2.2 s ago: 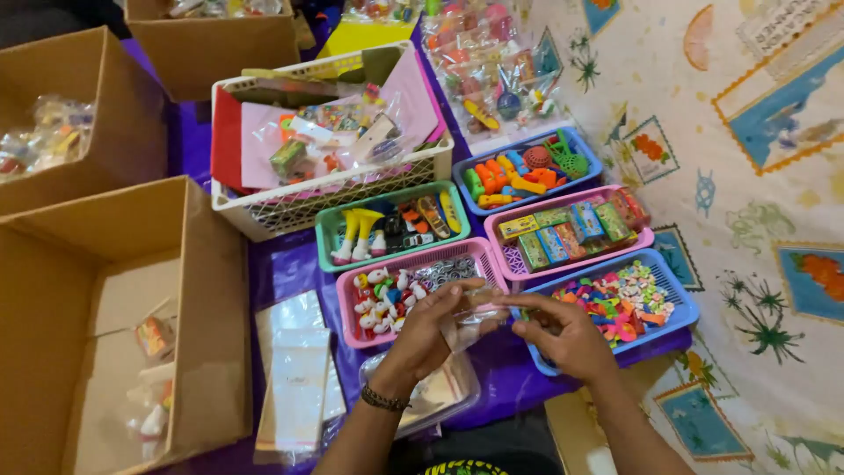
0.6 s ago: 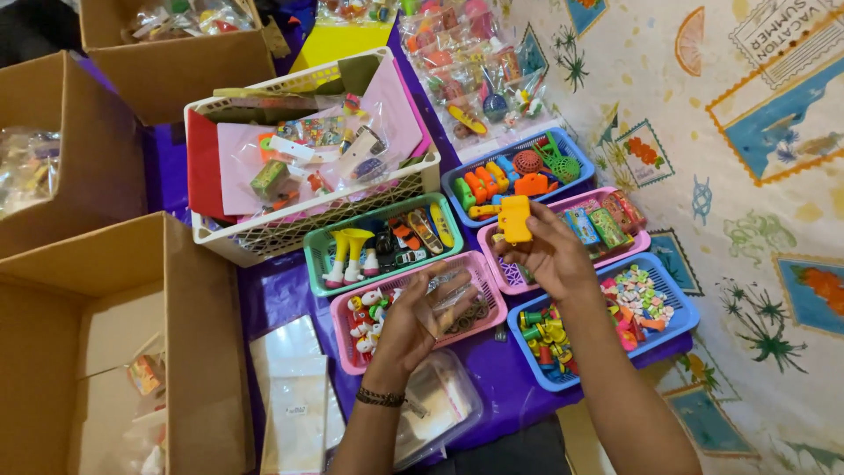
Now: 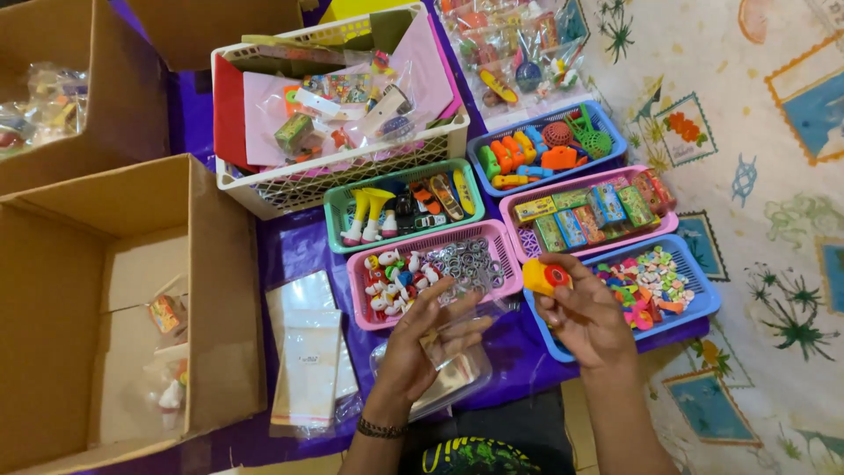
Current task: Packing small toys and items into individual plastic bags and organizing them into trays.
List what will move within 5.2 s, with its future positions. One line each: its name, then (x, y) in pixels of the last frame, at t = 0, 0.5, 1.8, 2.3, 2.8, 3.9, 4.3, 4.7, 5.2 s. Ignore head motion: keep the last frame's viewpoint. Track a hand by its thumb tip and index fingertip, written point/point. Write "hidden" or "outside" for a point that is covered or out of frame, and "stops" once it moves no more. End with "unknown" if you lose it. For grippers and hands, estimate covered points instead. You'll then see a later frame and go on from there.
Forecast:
yellow toy camera: (545, 277) (551, 347) (534, 388) (521, 368) (528, 378) (466, 362) (447, 361) stops
small clear plastic bag: (455, 332) (452, 380) (454, 384) (455, 382) (456, 384) (454, 375) (457, 351) (461, 348) (455, 351)
left hand: (437, 301)/(455, 282) (426, 360)/(454, 338) (427, 359)/(454, 339) (428, 358)/(455, 338) (427, 357)/(454, 338) (427, 358)/(440, 321) (436, 363)/(436, 321) (436, 360)/(445, 325) (441, 354)/(443, 321)
right hand: (558, 291)/(545, 259) (570, 352)/(572, 315) (543, 383)/(553, 350) (550, 375)/(544, 340) (546, 390)/(551, 348) (485, 363)/(494, 343) (491, 355)/(488, 326) (498, 349)/(508, 325) (472, 354)/(469, 342)

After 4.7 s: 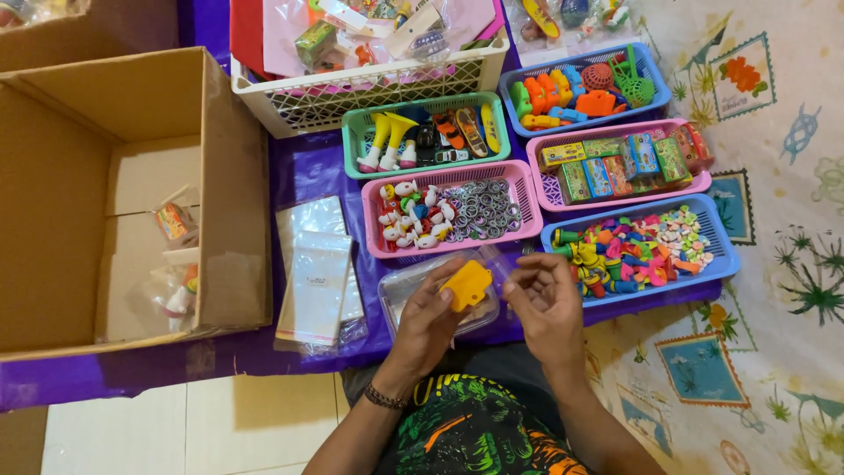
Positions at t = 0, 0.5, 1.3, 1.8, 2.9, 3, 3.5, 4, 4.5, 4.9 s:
yellow toy camera: (467, 285) (467, 287) (493, 296) (484, 293) (475, 278) (478, 269) (493, 294) (483, 285) (470, 284) (469, 285)
small clear plastic bag: (475, 278) (468, 281) (486, 301) (479, 293) (474, 280) (477, 273) (492, 280) (486, 280) (474, 280) (473, 281)
left hand: (449, 287)/(460, 256) (455, 281)/(458, 253) (488, 305)/(479, 272) (457, 280)/(456, 277) (476, 292)/(450, 250) (486, 299)/(462, 256) (484, 301)/(481, 266) (476, 294)/(455, 254) (475, 291)/(454, 255) (474, 290)/(461, 266)
right hand: (513, 283)/(526, 260) (487, 284)/(485, 272) (511, 277)/(496, 276) (481, 307)/(501, 245) (502, 287)/(508, 271) (501, 284)/(510, 271) (505, 269)/(505, 260) (499, 279)/(500, 276) (489, 277)/(485, 280) (488, 283)/(486, 278)

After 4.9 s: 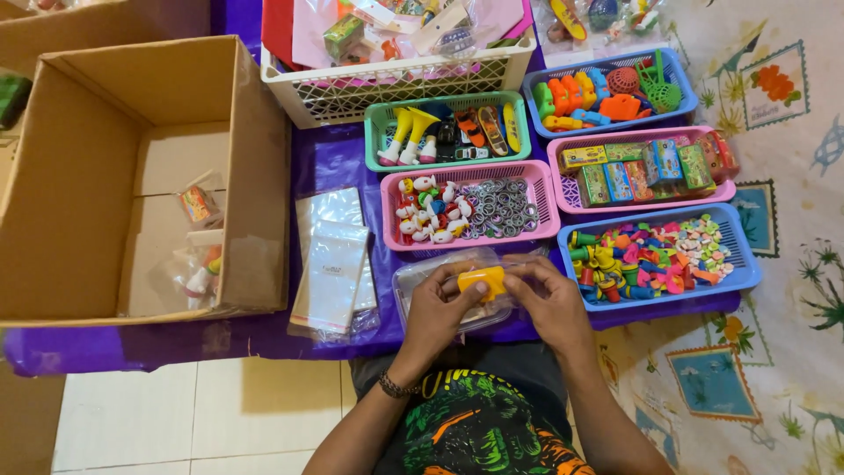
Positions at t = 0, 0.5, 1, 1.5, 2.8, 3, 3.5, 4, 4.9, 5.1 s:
yellow toy camera: (483, 282) (467, 269) (492, 286) (503, 287) (505, 307) (502, 307) (500, 320) (504, 325) (497, 321) (492, 318)
small clear plastic bag: (487, 278) (480, 265) (493, 275) (500, 279) (506, 296) (505, 297) (503, 312) (507, 316) (500, 311) (496, 310)
left hand: (487, 287)/(475, 263) (470, 272)/(459, 254) (479, 259)/(471, 240) (464, 256)/(469, 253) (506, 273)/(508, 252) (507, 267)/(509, 264) (506, 284)/(506, 281) (507, 289)/(507, 287) (508, 287)/(508, 280) (501, 287)/(499, 271)
right hand: (502, 281)/(499, 276) (516, 271)/(527, 240) (510, 274)/(513, 271) (539, 252)/(530, 264) (535, 258)/(525, 267) (535, 261)/(526, 267) (507, 279)/(522, 232) (514, 267)/(522, 250) (528, 265)/(530, 259) (511, 279)/(512, 278)

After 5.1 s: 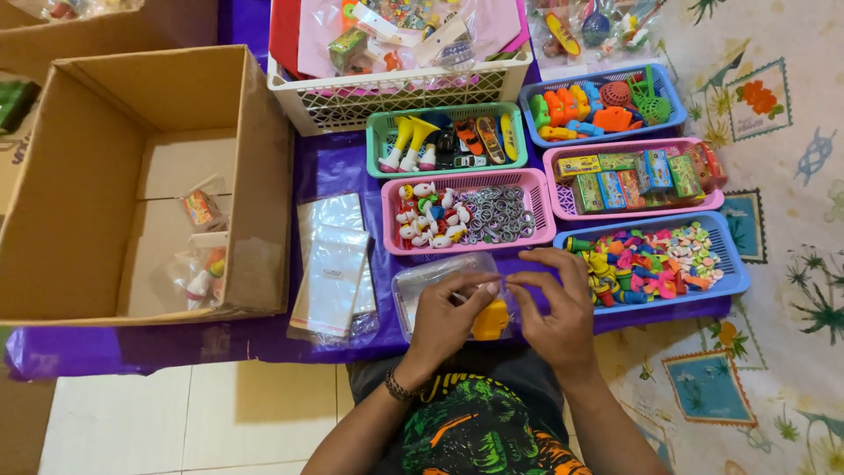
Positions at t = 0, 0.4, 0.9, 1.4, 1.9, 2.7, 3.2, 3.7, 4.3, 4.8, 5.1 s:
yellow toy camera: (491, 319) (487, 321) (468, 333) hidden hidden (434, 324) (439, 309) (443, 320) stops
small clear plastic bag: (494, 311) (491, 313) (472, 321) (449, 305) (444, 314) (434, 313) (439, 300) (445, 311) stops
thin clear peel-off strip: hidden hidden hidden hidden hidden hidden hidden (504, 318) (526, 319) (542, 334) (549, 329)
left hand: (499, 288)/(497, 273) (499, 295)/(498, 280) (480, 304)/(482, 292) (442, 302)/(442, 296) (432, 317)/(431, 305) (440, 292)/(441, 275) (426, 279)/(437, 270) (433, 288)/(443, 280) stops
right hand: (509, 280)/(510, 279) (500, 282)/(499, 281) (489, 295)/(490, 295) (450, 293)/(445, 294) (445, 302)/(444, 303) (517, 276)/(522, 273) (568, 348)/(536, 322) (514, 313)/(510, 307) (551, 323)/(539, 315) (567, 348)/(563, 332) (577, 348)/(564, 334)

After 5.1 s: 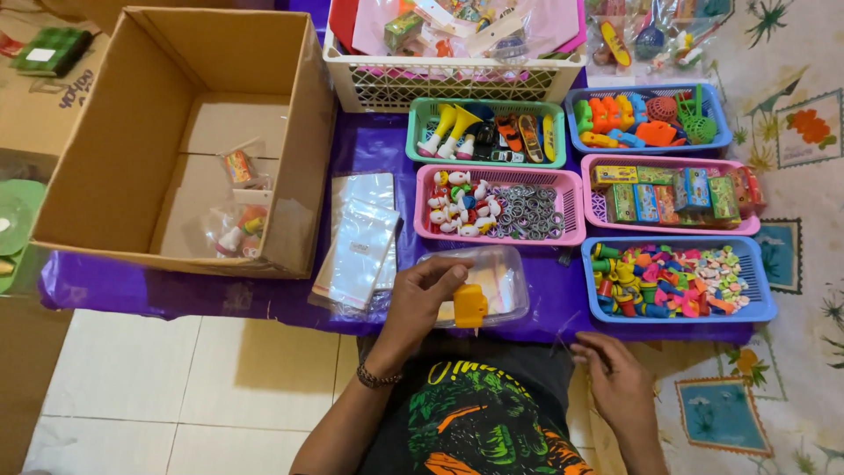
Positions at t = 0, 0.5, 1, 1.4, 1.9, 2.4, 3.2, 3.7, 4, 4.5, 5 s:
yellow toy camera: (470, 306) (478, 309) (487, 310) (496, 305) (498, 310) (498, 311) (503, 311) (504, 313) (503, 313) (505, 306) (509, 304)
small clear plastic bag: (472, 297) (480, 300) (485, 298) (495, 293) (496, 298) (498, 299) (504, 297) (507, 299) (506, 300) (507, 298) (514, 300)
thin clear peel-off strip: (564, 330) (580, 318) hidden hidden hidden hidden hidden hidden hidden hidden hidden
left hand: (464, 270)/(474, 265) (475, 272)/(485, 269) (465, 271)/(476, 254) (462, 261)/(475, 255) (467, 266)/(476, 256) (468, 268)/(478, 258) (470, 277)/(474, 263) (468, 280)/(475, 272) (470, 283)/(477, 276) (479, 285)/(467, 268) (487, 293)/(483, 272)
right hand: (590, 352)/(578, 337) (606, 333)/(610, 323) (516, 274)/(513, 269) (525, 268)/(525, 263) (527, 268)/(528, 257) (528, 272)/(528, 261) (542, 280)/(544, 279) (549, 280)/(544, 288) (558, 281)/(546, 290) (565, 289)/(544, 295) (551, 295)/(535, 260)

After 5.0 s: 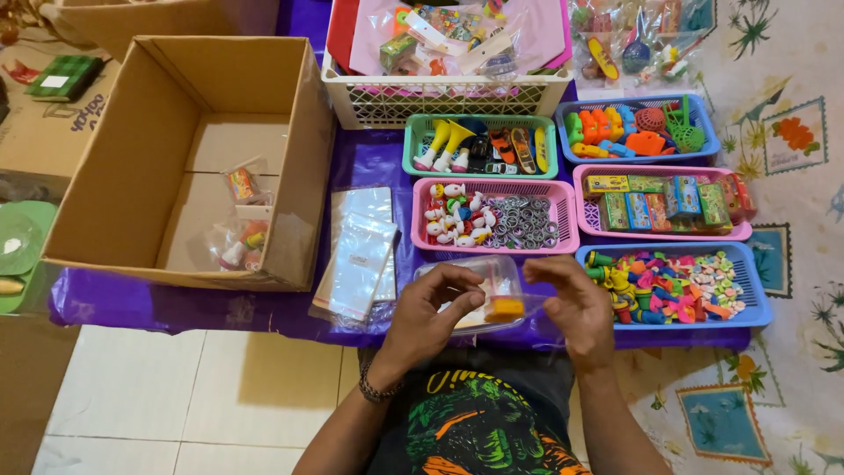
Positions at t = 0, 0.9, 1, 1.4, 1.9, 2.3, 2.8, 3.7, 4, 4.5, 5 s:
yellow toy camera: (505, 309) (497, 315) (503, 307) (499, 312) (506, 307) (487, 317) (482, 320) (342, 277) (264, 212) (249, 234) (233, 247)
small clear plastic bag: (510, 305) (500, 307) (502, 304) (499, 308) (503, 304) (491, 312) (483, 313) (341, 284) (248, 217) (238, 221) (225, 225)
left hand: (484, 298)/(479, 278) (496, 303)/(491, 293) (499, 307)/(494, 296) (489, 311)/(490, 298) (482, 306)/(489, 293) (490, 306)/(487, 296) (481, 305)/(479, 296) (315, 296)/(319, 288) (325, 299)/(338, 276) (344, 299)/(356, 290) (280, 294)/(286, 278)
right hand: (546, 300)/(530, 266) (515, 304)/(518, 287) (503, 314)/(508, 287) (511, 310)/(514, 306) (521, 301)/(522, 299) (500, 306)/(501, 300) (498, 298)/(498, 295) (356, 275)/(356, 258) (277, 205)/(282, 185) (258, 203)/(254, 205) (206, 194)/(199, 193)

